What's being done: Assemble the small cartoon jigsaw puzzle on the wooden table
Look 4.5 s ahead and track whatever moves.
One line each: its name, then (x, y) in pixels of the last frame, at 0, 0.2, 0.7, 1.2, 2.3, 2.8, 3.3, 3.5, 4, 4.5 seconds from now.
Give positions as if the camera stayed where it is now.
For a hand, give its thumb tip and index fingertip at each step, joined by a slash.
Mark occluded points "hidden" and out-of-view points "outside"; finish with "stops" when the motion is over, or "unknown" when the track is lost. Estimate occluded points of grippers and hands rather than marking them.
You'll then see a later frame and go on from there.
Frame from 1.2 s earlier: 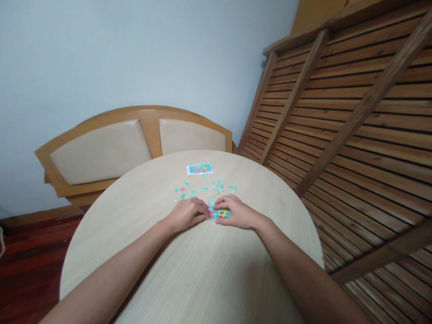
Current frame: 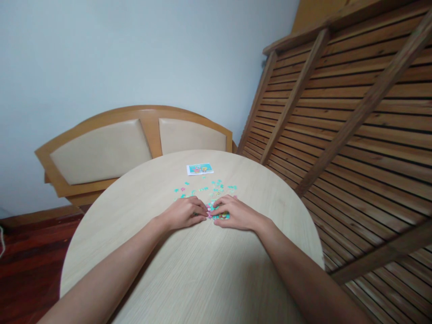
pink puzzle piece: (183, 189) (183, 189) hidden hidden (185, 191) (189, 189) (203, 203) (205, 206) (205, 207) (205, 211)
left hand: (205, 219)/(209, 219) (205, 221)/(209, 221) (186, 200)/(189, 198) (183, 194)/(186, 193) (186, 194)/(186, 192) (191, 191)/(190, 190) (205, 208)/(205, 204) (205, 211)/(207, 208) stops

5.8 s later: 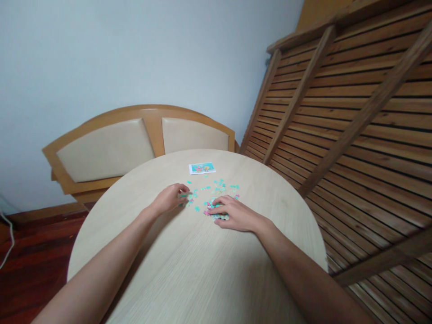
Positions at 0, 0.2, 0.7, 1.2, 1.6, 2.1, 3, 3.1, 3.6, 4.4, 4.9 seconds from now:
teal and pink puzzle piece: (190, 202) (190, 202) (192, 201) (193, 200) (197, 202) (204, 206) stops
left hand: (187, 199)/(188, 194) (183, 199)/(185, 195) (192, 200)/(190, 200) (191, 201)/(192, 202) (193, 204)/(198, 203) (202, 207)/(205, 208) (202, 209)/(205, 206) (202, 209)/(205, 205) (200, 207)/(202, 204) (187, 200)/(189, 199) (195, 201)/(196, 201)
right hand: (216, 222)/(206, 214) (216, 223)/(207, 215) (216, 224)/(207, 215) (216, 224)/(208, 213) (216, 224)/(209, 213) (216, 223)/(208, 213) (216, 223)/(211, 214) (216, 222)/(211, 214) (216, 221)/(211, 214) (245, 195)/(241, 193) (236, 198)/(238, 196)

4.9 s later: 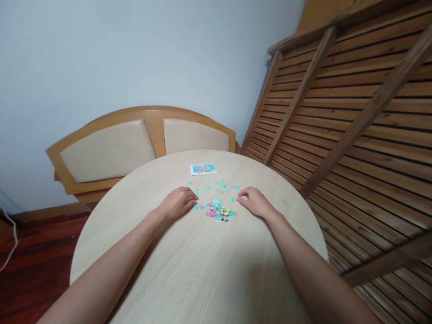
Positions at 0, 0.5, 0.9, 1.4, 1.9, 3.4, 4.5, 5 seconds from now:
pink and turquoise puzzle piece: (238, 198) (227, 196) (214, 202) (209, 207) stops
left hand: (196, 202)/(197, 202) (212, 205)/(212, 203) (211, 203)/(211, 207) (205, 208)/(208, 210) (208, 207)/(213, 210) (210, 211)/(213, 213) (204, 210)/(206, 208) (207, 212)/(208, 210)
right hand: (237, 198)/(238, 197) (226, 197)/(227, 196) (215, 205)/(215, 203) (215, 219)/(211, 210) (216, 221)/(213, 213) stops

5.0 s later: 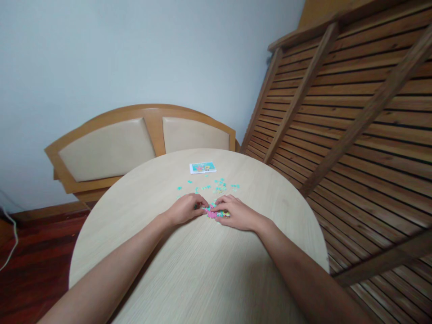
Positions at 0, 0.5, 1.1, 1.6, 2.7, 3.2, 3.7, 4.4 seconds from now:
yellow-green puzzle piece: hidden hidden (191, 199) (191, 199) (203, 206) (211, 205) (212, 209) (210, 214)
left hand: (206, 211)/(208, 209) (207, 213)/(207, 214) (192, 202)/(193, 200) (188, 199)/(189, 196) (202, 203)/(203, 204) (212, 207)/(209, 206) (214, 211)/(211, 209) (210, 216)/(210, 217)
right hand: (217, 219)/(210, 213) (217, 219)/(210, 213) (215, 217)/(212, 210) (224, 209)/(220, 204) (217, 213)/(213, 207) (214, 214)/(212, 206) (213, 212)/(212, 209) (217, 215)/(213, 210)

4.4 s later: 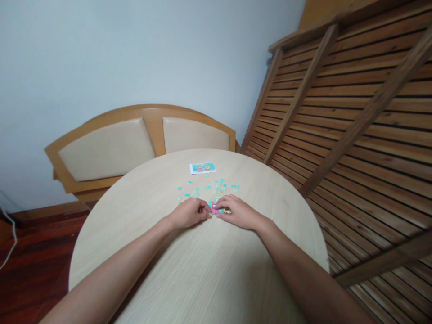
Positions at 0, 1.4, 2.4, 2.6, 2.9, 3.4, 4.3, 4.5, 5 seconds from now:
small multicolored puzzle piece: hidden hidden hidden (233, 198) (242, 196) (247, 200) (213, 208) (212, 209) (211, 211)
left hand: (210, 216)/(210, 217) (209, 213)/(212, 209) (211, 217)/(210, 208) (211, 218)/(214, 208) (210, 217)/(212, 208) stops
right hand: (217, 215)/(213, 211) (212, 220)/(211, 217) (228, 197)/(222, 192) (236, 196)/(229, 193) (244, 197)/(239, 196) (246, 202)/(248, 199) (215, 209)/(211, 208) (214, 210)/(209, 208) (212, 211)/(208, 210)

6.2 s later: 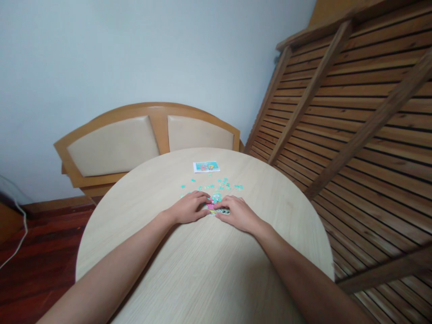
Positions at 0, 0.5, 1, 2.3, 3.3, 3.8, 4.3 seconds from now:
left hand: (210, 212)/(213, 206) (210, 212)/(212, 205) (210, 212)/(212, 206) (191, 197)/(194, 190) (190, 197)/(190, 194) (193, 195)/(195, 193) (200, 197)/(202, 193)
right hand: (216, 215)/(213, 210) (216, 215)/(213, 213) (221, 217)/(214, 213) (243, 197)/(241, 196) (222, 215)/(217, 208) (241, 193)/(238, 188) (235, 191)/(233, 191)

